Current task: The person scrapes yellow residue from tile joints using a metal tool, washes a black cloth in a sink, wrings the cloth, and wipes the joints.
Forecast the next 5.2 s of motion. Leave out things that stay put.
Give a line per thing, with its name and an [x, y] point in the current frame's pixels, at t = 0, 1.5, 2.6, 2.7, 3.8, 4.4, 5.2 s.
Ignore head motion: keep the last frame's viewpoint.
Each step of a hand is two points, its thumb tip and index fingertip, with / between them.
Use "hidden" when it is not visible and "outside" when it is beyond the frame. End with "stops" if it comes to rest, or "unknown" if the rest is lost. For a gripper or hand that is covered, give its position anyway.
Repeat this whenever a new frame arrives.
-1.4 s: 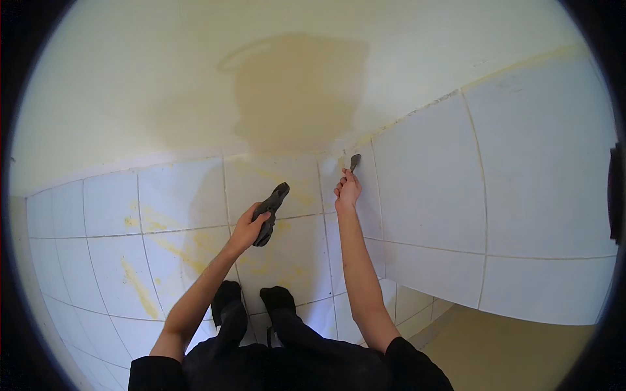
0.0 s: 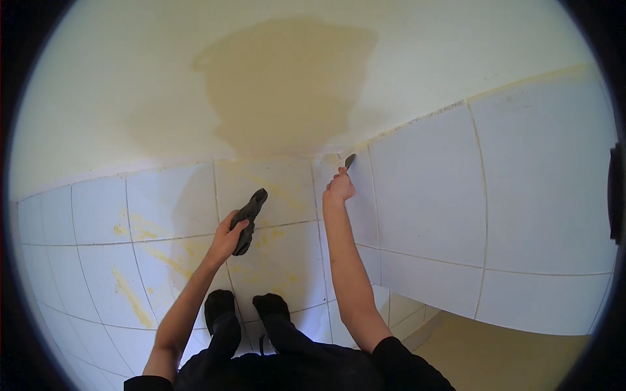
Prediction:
black cloth: [247, 219] [240, 223] stops
left hand: [247, 222]/[250, 219] [237, 226]/[239, 222] [232, 226]/[234, 223] [232, 225]/[234, 223] [234, 227]/[237, 222] stops
right hand: [345, 169]/[339, 170] [348, 170]/[342, 171] [354, 165]/[346, 166] [354, 162]/[346, 163] [354, 160]/[346, 162] [354, 158]/[347, 160] [351, 163]/[344, 165]

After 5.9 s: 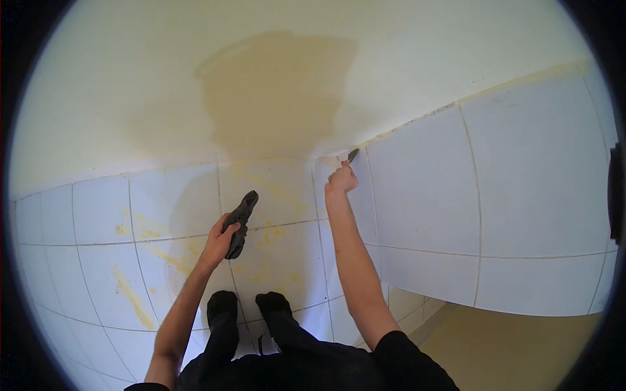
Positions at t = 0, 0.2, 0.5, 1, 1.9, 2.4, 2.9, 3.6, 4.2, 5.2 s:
metal scraper: [351, 158] [353, 158] [350, 158] [351, 157] [354, 184] [353, 168] [357, 165] [356, 165] [356, 162] [359, 155]
right hand: [347, 161]/[340, 163] [348, 158]/[342, 160] [347, 159]/[341, 160] [348, 159]/[342, 162] [355, 189]/[350, 193] [355, 171]/[350, 174] [358, 169]/[353, 172] [357, 171]/[356, 174] [357, 165]/[357, 175] [359, 158]/[356, 169]

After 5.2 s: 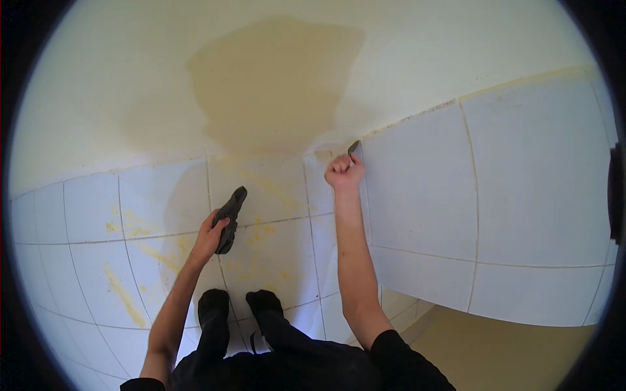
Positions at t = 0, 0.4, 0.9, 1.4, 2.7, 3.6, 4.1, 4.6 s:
metal scraper: [352, 151] [352, 150] [350, 147] [351, 146] [343, 146] [353, 147] [350, 151] [327, 205]
right hand: [352, 153]/[349, 164] [354, 157]/[350, 169] [352, 153]/[349, 163] [351, 151]/[347, 161] [343, 150]/[338, 160] [353, 153]/[351, 165] [350, 154]/[349, 166] [323, 211]/[326, 225]

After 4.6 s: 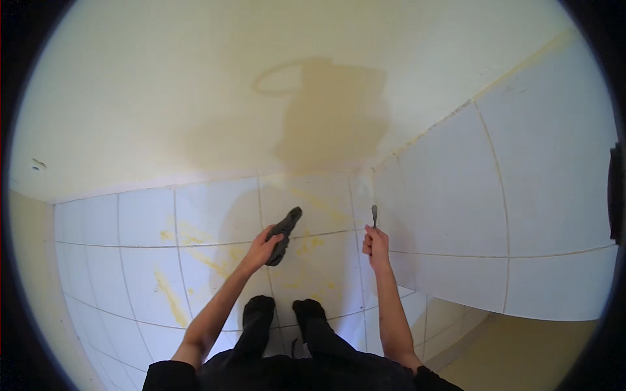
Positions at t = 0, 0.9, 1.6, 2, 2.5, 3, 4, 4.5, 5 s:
black cloth: [283, 233] [268, 207] [277, 196] [272, 214] stops
metal scraper: [375, 220] [355, 233] [361, 230] [385, 227] [360, 216] [279, 204] [285, 214] stops
left hand: [283, 235]/[284, 232] [264, 213]/[264, 200] [263, 207]/[273, 187] [244, 208]/[251, 190] [247, 216]/[252, 214] [258, 235]/[272, 228] [124, 378]/[135, 388] [315, 313]/[326, 311] [297, 339]/[307, 336]
right hand: [371, 225]/[374, 239] [351, 237]/[356, 245] [355, 234]/[356, 241] [374, 225]/[371, 236] [358, 224]/[360, 221] [295, 217]/[287, 201] [527, 281]/[530, 256] [499, 301]/[502, 281] [491, 309]/[496, 292]

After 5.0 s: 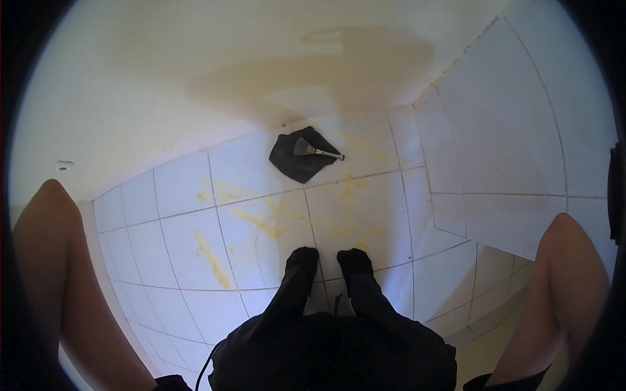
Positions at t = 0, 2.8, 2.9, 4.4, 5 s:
black cloth: [303, 155] [303, 155] [303, 155] [260, 148] [310, 129]
metal scraper: [315, 151] [315, 151] [315, 151] [339, 145] [361, 147]

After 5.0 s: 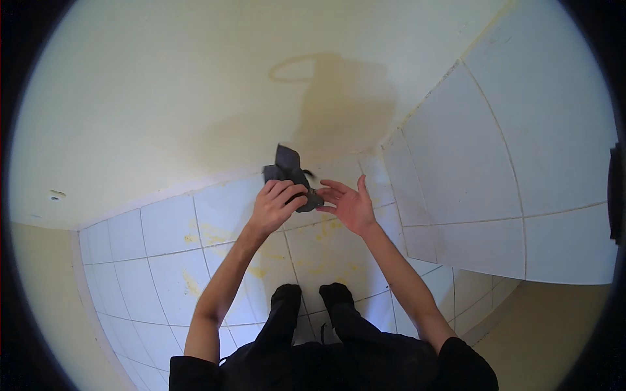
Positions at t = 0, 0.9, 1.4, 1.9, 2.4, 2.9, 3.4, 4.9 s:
black cloth: [290, 177] [328, 200] [330, 199] [306, 196] [304, 193] [313, 191] [349, 179] hidden
left hand: [294, 203]/[303, 198] [329, 204]/[326, 187] [327, 206]/[333, 196] [306, 200]/[313, 191] [303, 199]/[315, 187] [308, 192]/[308, 178] [334, 195]/[337, 164] unknown
right hand: [349, 178]/[327, 183] [347, 194]/[342, 195] [388, 199]/[387, 185] unknown

